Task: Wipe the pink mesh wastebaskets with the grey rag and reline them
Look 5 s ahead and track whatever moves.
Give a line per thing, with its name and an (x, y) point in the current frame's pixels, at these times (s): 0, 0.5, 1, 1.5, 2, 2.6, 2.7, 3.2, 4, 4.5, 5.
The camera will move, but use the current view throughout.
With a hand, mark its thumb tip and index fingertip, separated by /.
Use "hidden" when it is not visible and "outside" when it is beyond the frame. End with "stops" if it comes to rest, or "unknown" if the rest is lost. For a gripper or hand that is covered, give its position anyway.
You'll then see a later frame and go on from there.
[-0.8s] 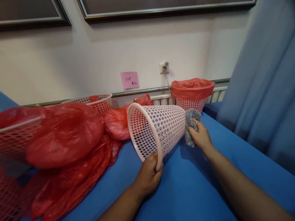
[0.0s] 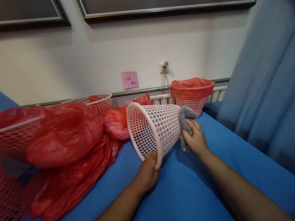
grey rag: (186, 125) (163, 144) (184, 125) (193, 123) (169, 138) (187, 125) (177, 129) (194, 123) (178, 127) (166, 140) (187, 124)
left hand: (158, 166)/(170, 150) (163, 162)/(167, 153) (162, 162)/(170, 150) (161, 164)/(171, 150) (165, 165)/(170, 154) (163, 162)/(168, 151) (162, 163)/(170, 152) (161, 162)/(172, 154) (158, 158)/(162, 151) (163, 163)/(170, 151) (162, 167)/(173, 153)
right hand: (185, 131)/(184, 121) (173, 166)/(161, 154) (184, 133)/(182, 122) (190, 126)/(189, 119) (174, 163)/(164, 150) (186, 131)/(184, 120) (179, 142)/(176, 129) (191, 126)/(191, 118) (181, 140)/(177, 129) (172, 160)/(165, 145) (186, 130)/(186, 120)

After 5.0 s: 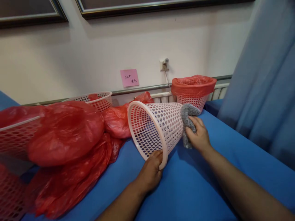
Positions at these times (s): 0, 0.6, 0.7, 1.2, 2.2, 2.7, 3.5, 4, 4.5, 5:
grey rag: (188, 122) (176, 127) (190, 121) (169, 136) (178, 125) (169, 139) (167, 141) (193, 122) (177, 127) (165, 135)
left hand: (163, 165)/(174, 151) (161, 158)/(165, 147) (163, 159)/(166, 146) (162, 164)/(172, 149) (159, 159)/(164, 150) (162, 165)/(173, 149) (165, 164)/(170, 152) (163, 163)/(170, 149) (161, 160)/(172, 147) (159, 156)/(161, 149)
right hand: (187, 128)/(187, 118) (181, 140)/(175, 129) (188, 128)/(187, 118) (175, 156)/(167, 143) (181, 138)/(177, 126) (174, 159)/(167, 145) (174, 167)/(164, 152) (190, 124)/(190, 116) (181, 139)/(178, 126) (171, 156)/(163, 141)

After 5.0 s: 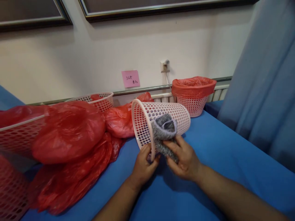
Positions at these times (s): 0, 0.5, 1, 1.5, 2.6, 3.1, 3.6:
grey rag: (165, 135) (188, 122) (163, 140) (192, 123) (168, 137) (192, 123) (179, 126)
left hand: (158, 156)/(160, 149) (155, 155)/(159, 149) (158, 159)/(163, 159) unknown
right hand: (170, 156)/(162, 141) (187, 128)/(186, 119) (170, 160)/(161, 148) (189, 127)/(190, 117) (173, 162)/(163, 146) (188, 126)/(189, 118) (180, 137)/(178, 125)

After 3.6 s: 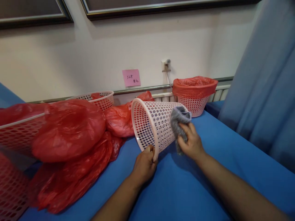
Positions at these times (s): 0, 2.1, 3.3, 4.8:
grey rag: (180, 126) (182, 124) (170, 141) (180, 126)
left hand: (155, 159)/(162, 157) (161, 161)/(166, 160) unknown
right hand: (181, 137)/(179, 125) (183, 137)/(182, 123) (174, 161)/(165, 146) (183, 142)/(181, 127)

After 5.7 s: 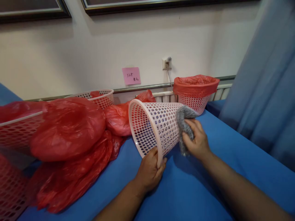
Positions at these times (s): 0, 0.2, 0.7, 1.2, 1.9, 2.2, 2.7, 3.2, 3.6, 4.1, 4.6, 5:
grey rag: (185, 125) (171, 137) (186, 123) (166, 140) (172, 135) (192, 121) (172, 134) (196, 119) (170, 136) (195, 120) (166, 134) (190, 121)
left hand: (165, 160)/(170, 151) (165, 163)/(171, 153) (164, 165)/(170, 160) (164, 159)/(168, 147) (166, 166)/(172, 160) (163, 163)/(171, 158) (165, 163)/(168, 151) (161, 156)/(165, 144) (164, 159)/(171, 154) (164, 160)/(170, 154) (159, 155)/(163, 147) (165, 166)/(173, 158)
right hand: (186, 134)/(185, 122) (176, 158)/(167, 146) (187, 131)/(186, 119) (175, 162)/(163, 150) (178, 156)/(172, 140) (191, 126)/(190, 117) (179, 158)/(167, 146) (193, 124)/(193, 115) (173, 158)/(166, 143) (194, 125)/(194, 115) (177, 152)/(166, 139) (190, 129)/(190, 116)

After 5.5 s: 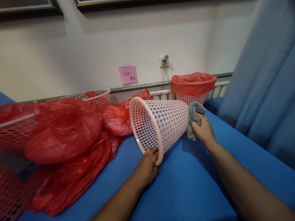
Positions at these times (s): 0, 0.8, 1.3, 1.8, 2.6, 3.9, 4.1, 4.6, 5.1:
pink mesh wastebasket: (159, 124) (160, 124) (154, 129) (158, 127) (158, 127) (163, 125) (164, 123) (162, 124) (161, 123)
grey rag: (195, 118) (161, 145) (183, 123) (195, 120) (175, 126) (170, 138) (165, 140) (199, 117) (170, 137)
left hand: (159, 160)/(170, 152) (160, 162)/(164, 155) (166, 168)/(173, 158) (162, 165)/(172, 156) (158, 162)/(163, 151) (163, 163)/(170, 159) (164, 161)/(167, 153) (163, 160)/(170, 150) (162, 161)/(171, 154)
right hand: (192, 122)/(192, 115) (172, 166)/(159, 157) (183, 132)/(183, 119) (192, 122)/(191, 115) (180, 141)/(174, 129) (177, 160)/(168, 145) (175, 166)/(161, 155) (198, 118)/(198, 112) (175, 155)/(167, 144)

